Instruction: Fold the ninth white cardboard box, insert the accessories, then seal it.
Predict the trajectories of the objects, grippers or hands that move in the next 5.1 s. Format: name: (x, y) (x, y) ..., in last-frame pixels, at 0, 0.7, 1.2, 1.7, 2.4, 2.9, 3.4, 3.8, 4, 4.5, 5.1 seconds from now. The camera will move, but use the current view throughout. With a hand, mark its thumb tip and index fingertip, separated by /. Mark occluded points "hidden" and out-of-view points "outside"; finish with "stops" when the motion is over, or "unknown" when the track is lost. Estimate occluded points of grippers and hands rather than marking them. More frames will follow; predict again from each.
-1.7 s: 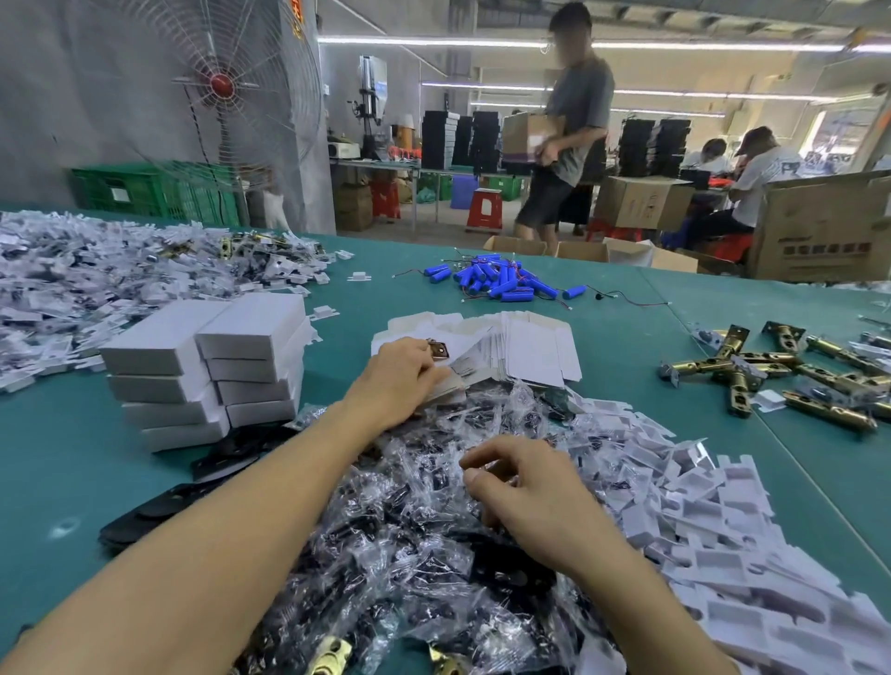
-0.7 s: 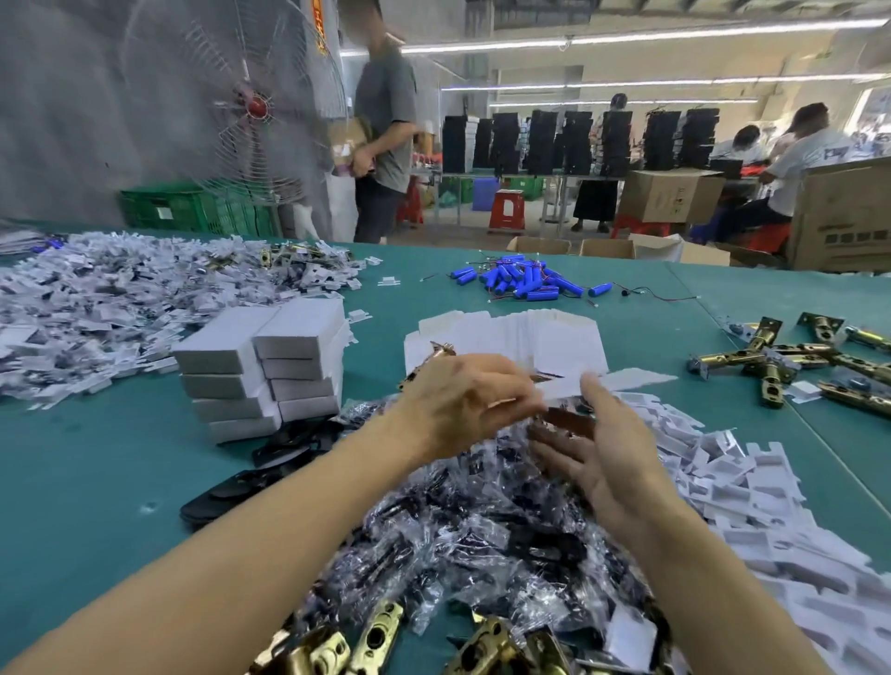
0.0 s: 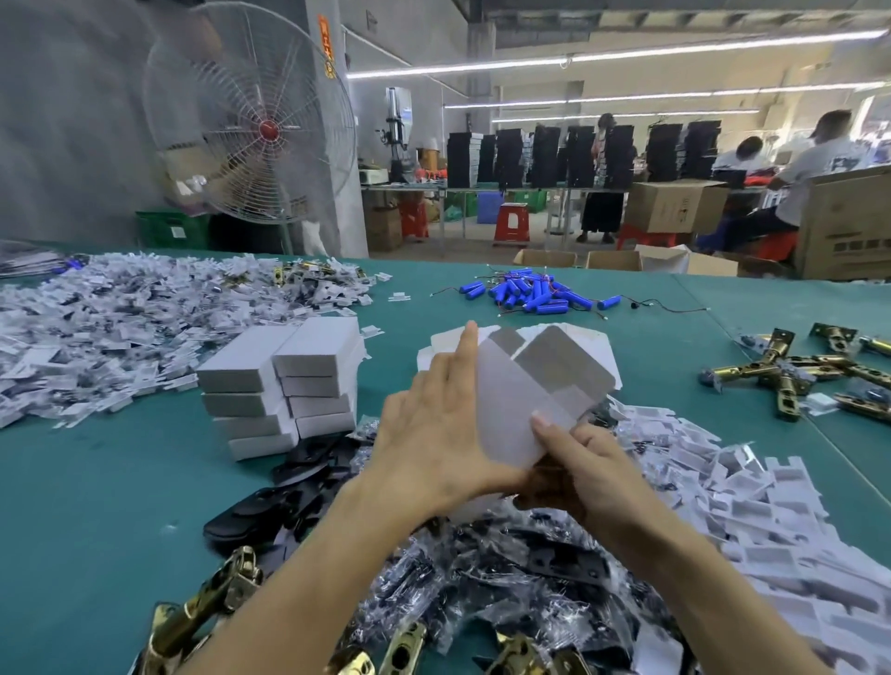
white cardboard box: (512, 404) (474, 446) (482, 452) (469, 458) (466, 463) (457, 402) (455, 403) (471, 410) (450, 424) (464, 406) (455, 403)
left hand: (536, 470)/(473, 318) (509, 508)/(507, 344) (540, 525)/(508, 335) (513, 533)/(534, 384) (516, 501)/(523, 406) (518, 412)/(477, 351) (493, 419)/(475, 381) (515, 456)/(497, 347) (504, 471)/(505, 352) (541, 456)/(488, 336) (523, 430)/(481, 335)
right hand: (526, 419)/(508, 455) (518, 435)/(522, 409) (515, 442)/(504, 415) (510, 473)/(536, 453) (507, 476)/(537, 458) (501, 407)/(499, 380) (498, 403)/(493, 380) (557, 364)/(501, 362) (514, 398)/(494, 374) (520, 383)/(517, 391) (493, 408)/(489, 374)

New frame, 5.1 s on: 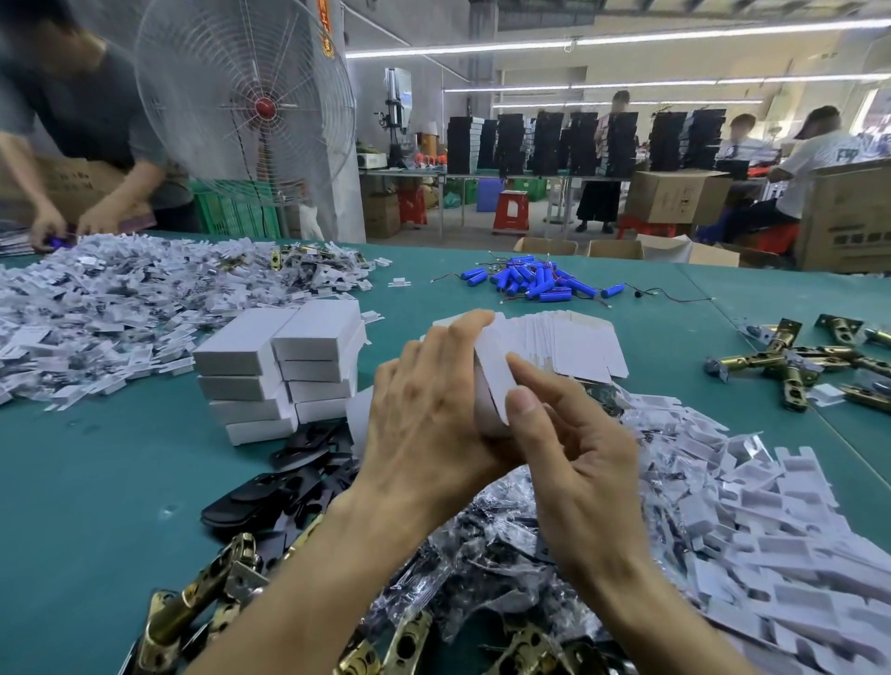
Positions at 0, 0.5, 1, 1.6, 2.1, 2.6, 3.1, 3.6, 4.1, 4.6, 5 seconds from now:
white cardboard box: (466, 387) (453, 405) (456, 394) (454, 390) (443, 409) (478, 447) (471, 454) (484, 413) (479, 332) (459, 317) (396, 334)
left hand: (537, 416)/(492, 317) (526, 438)/(487, 336) (518, 416)/(481, 329) (530, 419)/(483, 327) (510, 423)/(482, 363) (549, 417)/(509, 329) (541, 400)/(507, 353) (525, 373)/(492, 338) (455, 306)/(397, 299) (392, 268)/(531, 341) (355, 266)/(433, 307)
right hand: (509, 392)/(504, 356) (525, 391)/(536, 407) (494, 407)/(489, 368) (486, 421)/(489, 391) (476, 426)/(470, 380) (555, 378)/(526, 354) (537, 386)/(513, 361) (524, 387)/(520, 340) (523, 316)/(529, 278) (503, 346)/(505, 297) (457, 412)/(462, 388)

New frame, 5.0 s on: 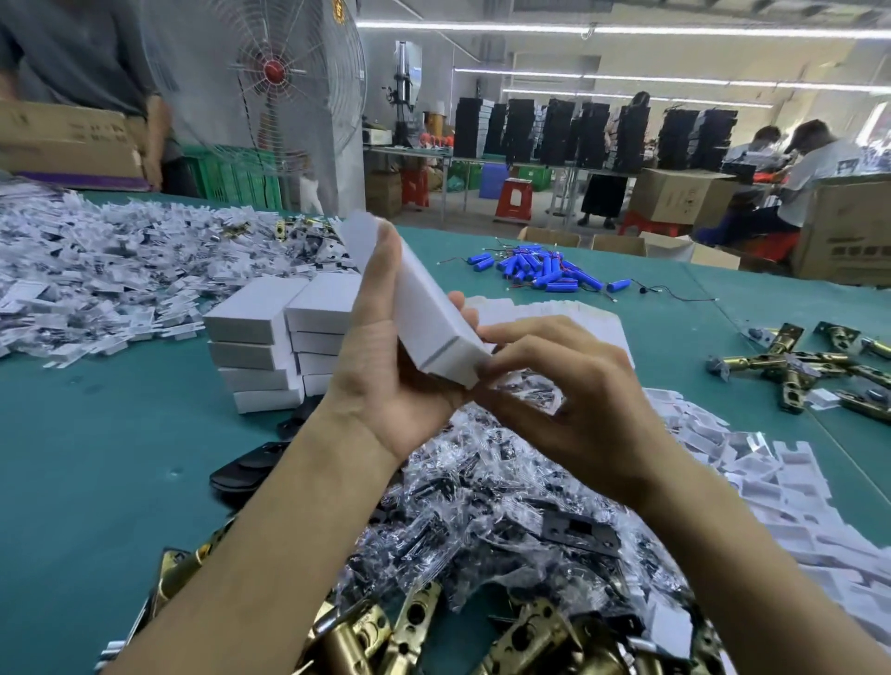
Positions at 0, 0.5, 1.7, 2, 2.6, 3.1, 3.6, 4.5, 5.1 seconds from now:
white cardboard box: (425, 309) (442, 285) (486, 302) (579, 362) (576, 370) (525, 357) (524, 347) (559, 389) (577, 413)
brass door latch: (525, 639) (525, 639) (676, 268) (776, 251) (714, 284) (719, 287) (594, 319) (723, 272) (668, 293)
left hand: (393, 236)/(460, 285) (501, 285)/(429, 245) (555, 337)/(478, 272) (623, 468)/(573, 324) (604, 478)/(584, 345) (586, 410)/(562, 327) (582, 387)/(592, 320) (586, 482)/(591, 368) (599, 501)/(615, 393)
right hand: (480, 390)/(487, 368) (481, 595)/(483, 559) (685, 241)/(728, 136) (832, 221)/outside (747, 267)/(811, 215) (725, 300)/(807, 269) (614, 324)/(651, 348) (711, 316)/(817, 188) (629, 354)/(725, 235)

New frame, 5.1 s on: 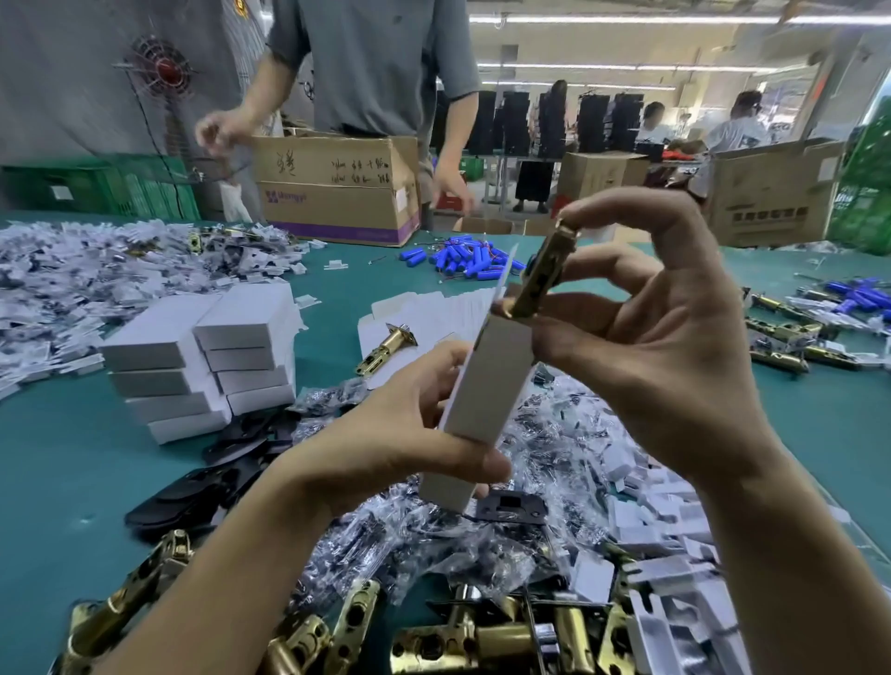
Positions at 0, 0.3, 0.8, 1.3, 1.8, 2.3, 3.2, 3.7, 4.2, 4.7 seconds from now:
white cardboard box: (480, 397) (467, 388) (401, 310) (415, 308) (405, 307) (447, 326) (497, 373) (485, 351) (452, 338) (469, 347)
brass door latch: (540, 276) (499, 292) hidden hidden hidden hidden hidden hidden hidden hidden
white plastic insert: hidden hidden hidden hidden hidden hidden (555, 309) (541, 291) (499, 287) hidden
left hand: (502, 476)/(516, 373) (481, 464)/(518, 366) (458, 382)/(461, 296) (442, 328)/(448, 303) (445, 324)/(447, 301) (470, 351)/(464, 318) (496, 403)/(514, 371) (484, 415)/(503, 354) (502, 406)/(509, 336) (493, 392)/(489, 368)
right hand: (508, 337)/(568, 220) (499, 327)/(501, 287) (601, 361)/(585, 366) (612, 463)/(609, 431) (634, 451)/(629, 447) (617, 431)/(624, 418) (562, 321)/(546, 272) (534, 314)/(515, 271) (503, 287)/(482, 261) (506, 337)/(488, 328)

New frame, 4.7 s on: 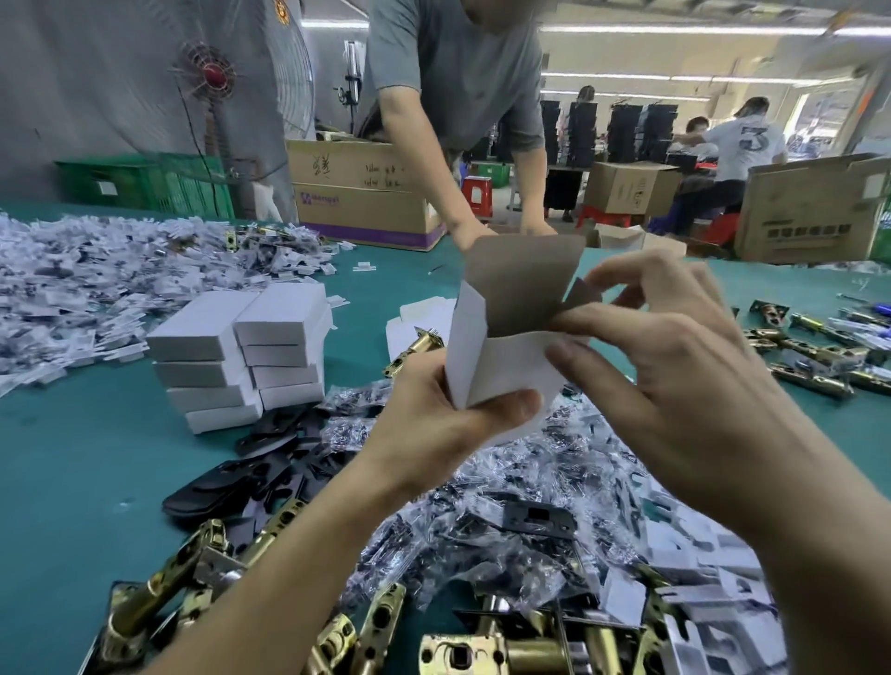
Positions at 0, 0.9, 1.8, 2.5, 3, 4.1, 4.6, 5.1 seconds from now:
white cardboard box: (508, 355) (433, 307) (478, 340) (485, 344) (473, 338) (509, 387) (526, 418) (525, 400)
black strike plate: (539, 519) (539, 519) (585, 333) (473, 310) hidden hidden hidden hidden
small clear bag of black screws: hidden hidden hidden hidden hidden (614, 309) (550, 347) (548, 353)
left hand: (532, 402)/(526, 377) (466, 326)/(425, 295) (478, 380)/(478, 344) (510, 399)/(510, 349) (484, 368)/(474, 333) (506, 465)/(503, 414) (515, 500)/(523, 451) (513, 481)/(518, 436)
right hand: (553, 348)/(531, 337) (533, 354)/(529, 351) (601, 322)/(605, 278) (489, 292)/(489, 289) (591, 317)/(555, 315) (632, 294)/(638, 265) (574, 334)/(547, 294) (565, 357)/(543, 351)

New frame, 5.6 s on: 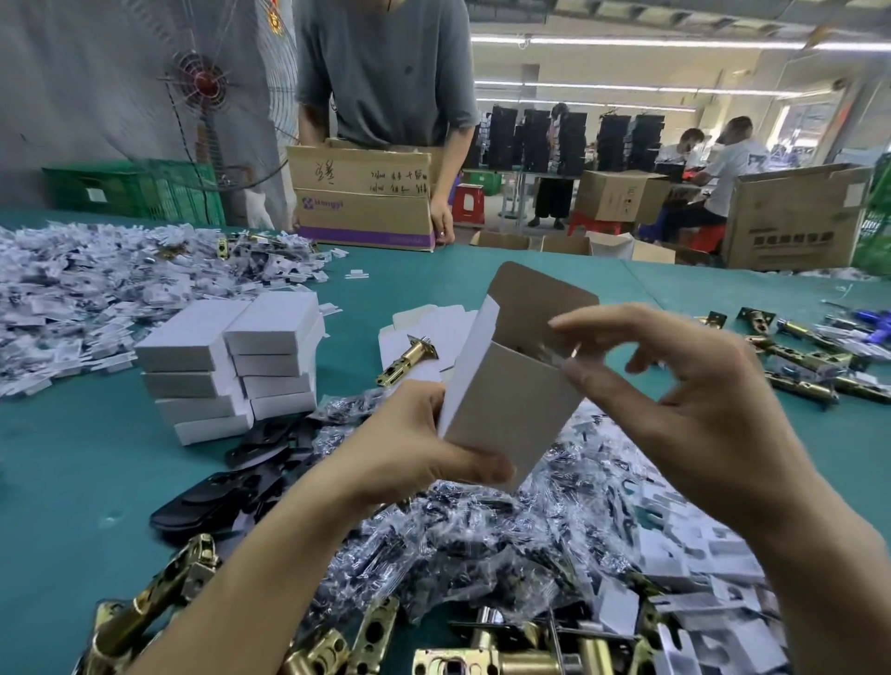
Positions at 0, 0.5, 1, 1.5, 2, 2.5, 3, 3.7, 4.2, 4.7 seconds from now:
white cardboard box: (508, 397) (493, 367) (501, 395) (501, 454) (509, 463) (508, 464) (512, 469) (503, 382) (463, 403) (497, 360)
left hand: (500, 480)/(506, 429) (515, 419)/(478, 381) (521, 462)/(515, 388) (492, 435)/(492, 396) (486, 442)/(475, 406) (500, 437)/(482, 388) (500, 426)/(499, 405) (504, 393)/(467, 351) (459, 368)/(427, 378) (453, 347)/(450, 347)
right hand: (567, 369)/(550, 323) (534, 390)/(550, 321) (526, 405)/(535, 338) (524, 465)/(525, 426) (543, 384)/(525, 376) (519, 418)/(530, 401) (543, 431)/(535, 414) (560, 371)/(559, 336) (488, 424)/(489, 415) (543, 363)/(541, 336)

